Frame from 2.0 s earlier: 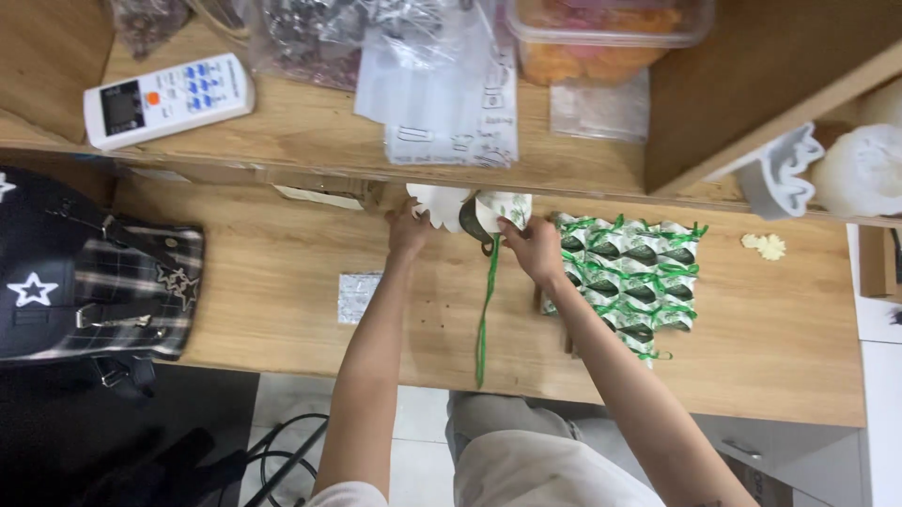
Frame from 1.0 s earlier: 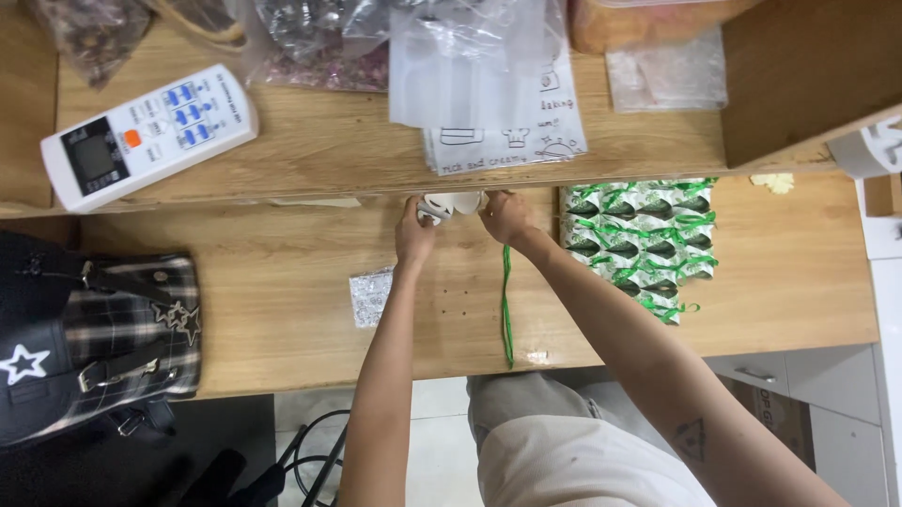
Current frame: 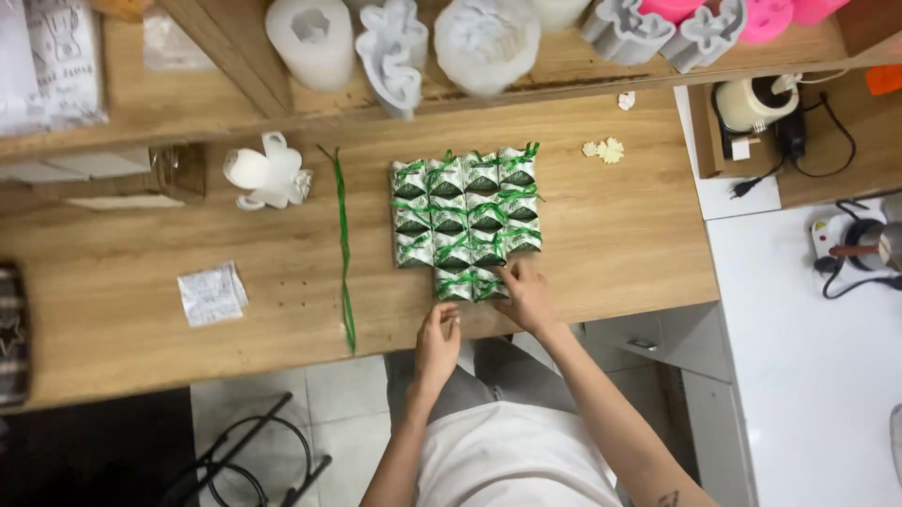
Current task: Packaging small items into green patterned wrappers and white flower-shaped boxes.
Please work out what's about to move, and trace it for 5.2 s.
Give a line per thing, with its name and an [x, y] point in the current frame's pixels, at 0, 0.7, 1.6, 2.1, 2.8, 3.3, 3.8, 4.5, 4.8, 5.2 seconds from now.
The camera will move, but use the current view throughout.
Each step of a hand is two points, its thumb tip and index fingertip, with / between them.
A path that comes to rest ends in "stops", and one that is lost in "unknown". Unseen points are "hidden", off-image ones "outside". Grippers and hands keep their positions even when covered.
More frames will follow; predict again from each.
green patterned petal box: [489, 283] [579, 273] [609, 266] [614, 256] [602, 255] [602, 257] [606, 262] [618, 266] [622, 266] [627, 268]
green ribbon: [488, 287] [595, 264] [698, 220] [639, 221] [637, 222] [637, 227] [627, 246] [632, 257] stops
left hand: [457, 321]/[454, 308] [621, 300]/[586, 248] [644, 295]/[623, 234] [655, 279]/[616, 225] [619, 280]/[615, 229] [616, 276]/[610, 231] [642, 282]/[591, 248] [649, 275]/[614, 239] [646, 277]/[615, 244] [653, 281]/[618, 242]
right hand: [496, 304]/[494, 267] [624, 289]/[626, 254] [793, 199]/[789, 190] [662, 235]/[662, 226] [662, 235]/[660, 228] [659, 241]/[661, 238] [651, 254]/[647, 251] [654, 266]/[655, 257] [664, 267]/[664, 255] [655, 262]/[657, 251]

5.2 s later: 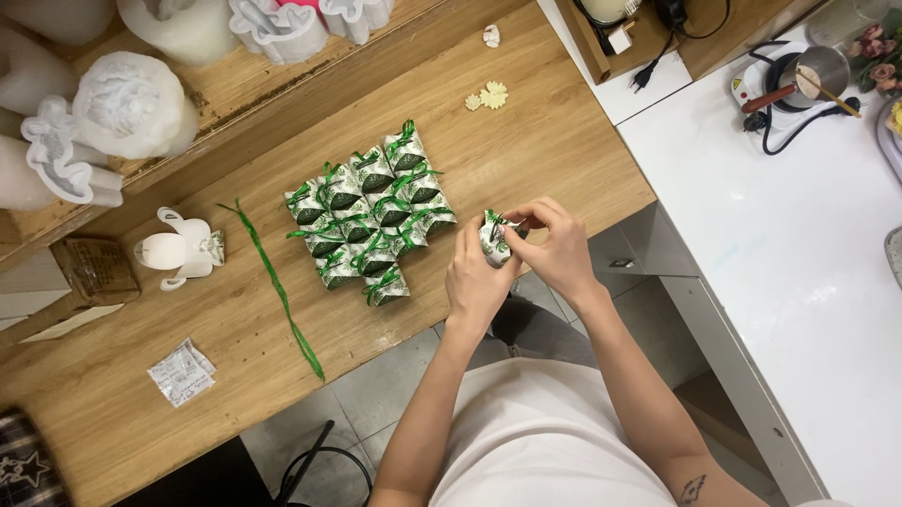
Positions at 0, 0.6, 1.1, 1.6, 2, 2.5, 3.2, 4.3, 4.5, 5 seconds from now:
green patterned petal box: [495, 239] [493, 241] [495, 241] [490, 238] [466, 238] [461, 258] [461, 272] stops
green ribbon: [498, 223] [497, 224] [497, 221] [499, 226] [502, 233] [561, 223] [461, 289] [273, 293] [274, 296] [280, 304]
left hand: [521, 246]/[479, 217] [517, 248]/[478, 220] [513, 252]/[477, 218] [508, 247]/[470, 219] [485, 241]/[450, 220] [473, 282]/[438, 236] [442, 334]/[454, 337] [278, 380]/[282, 382] [277, 383]/[280, 388] [269, 397]/[251, 411]
right hand: [506, 230]/[507, 218] [508, 231]/[508, 223] [505, 226]/[507, 220] [511, 232]/[508, 227] [534, 235]/[529, 232] [569, 216]/[563, 219] [463, 274]/[463, 277] [232, 240]/[234, 238] [234, 237]/[236, 232] [219, 224]/[219, 208]

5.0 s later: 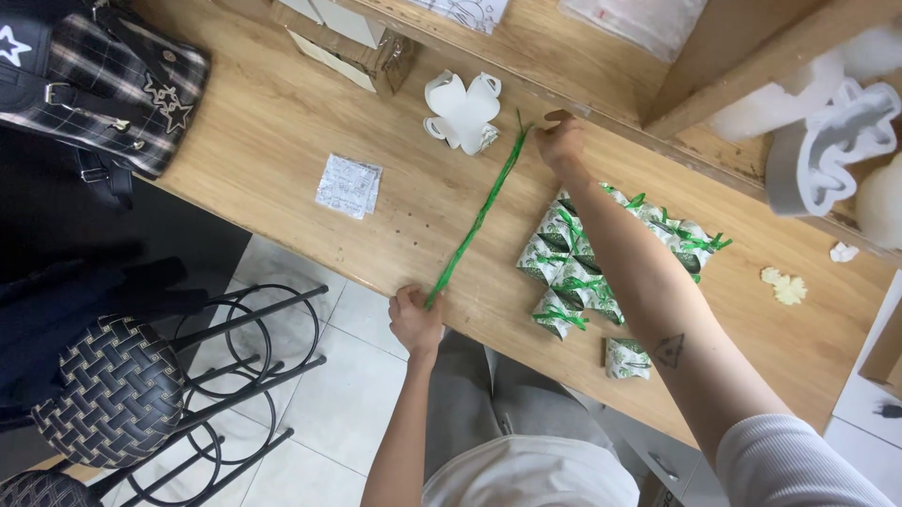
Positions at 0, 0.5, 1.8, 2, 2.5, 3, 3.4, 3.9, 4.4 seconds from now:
green patterned petal box: [627, 358] [627, 358] [654, 371] [648, 372] [642, 371] [656, 375] [664, 354] [671, 355] [652, 365]
left hand: [439, 295]/[416, 290] [453, 337]/[446, 337] [687, 393]/[665, 383] [682, 394]/[659, 381] [673, 382]/[662, 381] [698, 397]/[686, 395] [712, 410]/[700, 404] [706, 403]/[696, 398] [666, 458]/[649, 456]
right hand: [538, 129]/[549, 118] [715, 241]/[711, 248] [694, 401]/[692, 405] [692, 401]/[695, 402] [690, 402]/[691, 391] [701, 406]/[703, 399] [667, 414]/[663, 406] [722, 412]/[733, 386] [703, 387]/[712, 372]

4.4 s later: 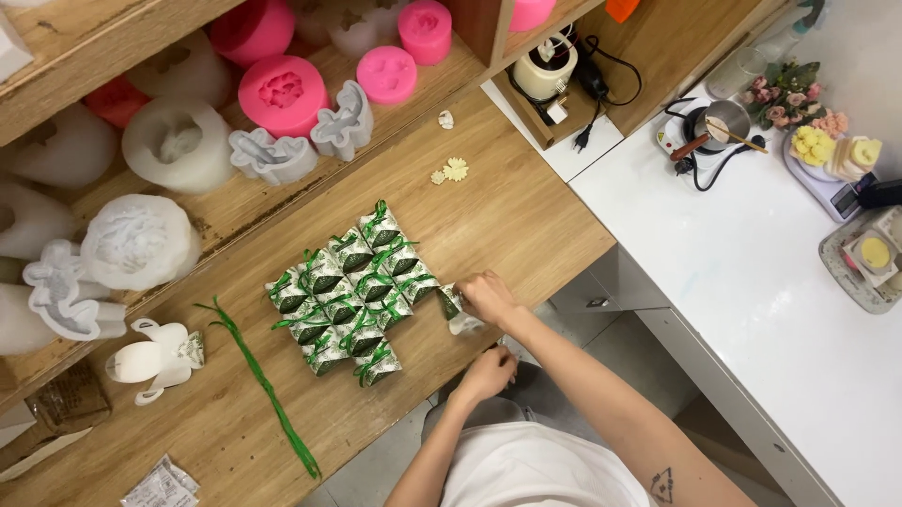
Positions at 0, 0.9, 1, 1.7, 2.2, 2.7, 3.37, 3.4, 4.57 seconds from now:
stack of unfolded white petal boxes: [158, 363] [158, 363] [158, 363] [158, 363] [158, 363] [158, 363] [158, 363] [158, 363] [125, 375]
green patterned petal box: [459, 310] [462, 314] [461, 311] [465, 312] [476, 319] [475, 318] [530, 233] [525, 234] [203, 347]
small cream candle in printed bag: hidden hidden hidden hidden [454, 324] [456, 320] [446, 317] [444, 317] [410, 323]
left hand: [516, 358]/[512, 368] [465, 319]/[460, 310] [458, 316]/[457, 313] [453, 310]/[454, 310] [486, 353]/[464, 290] [484, 346]/[470, 283] [457, 335]/[445, 301] [457, 336]/[444, 301] [143, 397]/[113, 391]
right hand: [466, 302]/[456, 290] [473, 317]/[476, 316] [472, 316]/[477, 316] [474, 319]/[476, 307] [523, 305]/[522, 297] [523, 308]/[514, 307] [590, 246]/[580, 238] [587, 241]/[576, 232] [212, 343]/[227, 336]

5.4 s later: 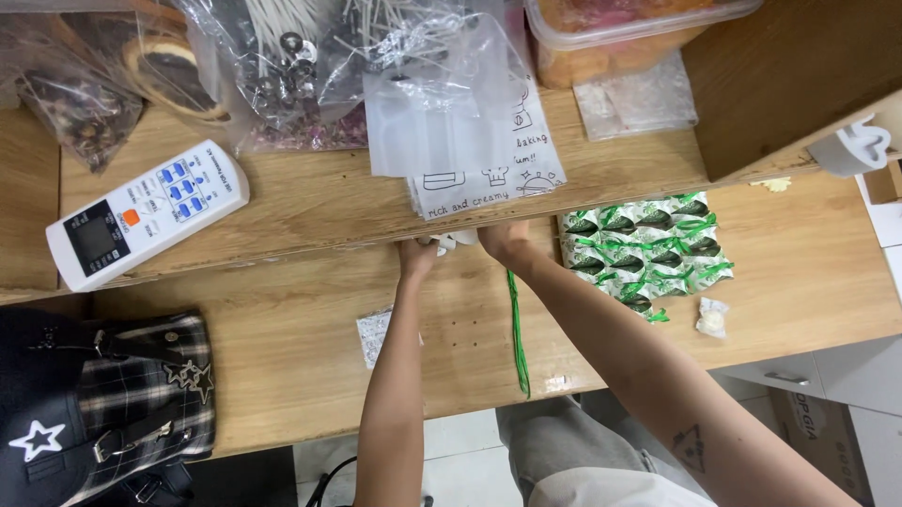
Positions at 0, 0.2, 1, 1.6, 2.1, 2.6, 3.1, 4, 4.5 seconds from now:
stack of unfolded white petal boxes: [445, 242] [439, 244] [442, 258] [460, 321] stops
green patterned petal box: [465, 235] [462, 237] [447, 252] [460, 317] stops
small cream candle in printed bag: [712, 318] [712, 318] [712, 318] [712, 318] [712, 318] [712, 318] [713, 308] [725, 314] [847, 280]
left hand: [437, 237]/[420, 220] [437, 242]/[414, 223] [458, 271]/[447, 265] [442, 356]/[403, 338] [414, 320]/[374, 304] [411, 320]/[375, 299] [440, 331]/[409, 327] [756, 340]/[719, 337] [892, 305]/[872, 284]
right hand: [483, 220]/[485, 206] [481, 221]/[482, 209] [475, 246]/[480, 238] [496, 325]/[494, 304] [503, 326]/[503, 306] [516, 334]/[517, 297] [711, 324]/[724, 313] [767, 324]/[765, 311] outside

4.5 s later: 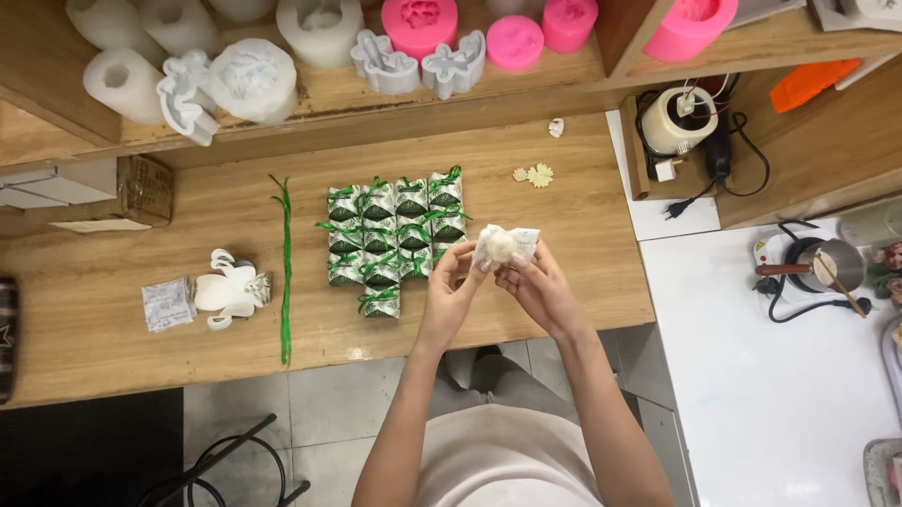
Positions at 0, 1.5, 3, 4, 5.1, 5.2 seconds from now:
small cream candle in printed bag: [503, 246] [500, 243] [510, 244] [557, 219] [508, 271] [506, 276]
left hand: [482, 262]/[479, 244] [490, 256]/[493, 234] [515, 257]/[508, 229] [547, 206]/[545, 158] [471, 238]/[494, 229] [467, 244]/[488, 240]
right hand: [520, 257]/[511, 238] [536, 270]/[549, 275] [559, 242]/[567, 233] [571, 263]/[589, 237] [482, 268]/[502, 244] [476, 272]/[500, 245]

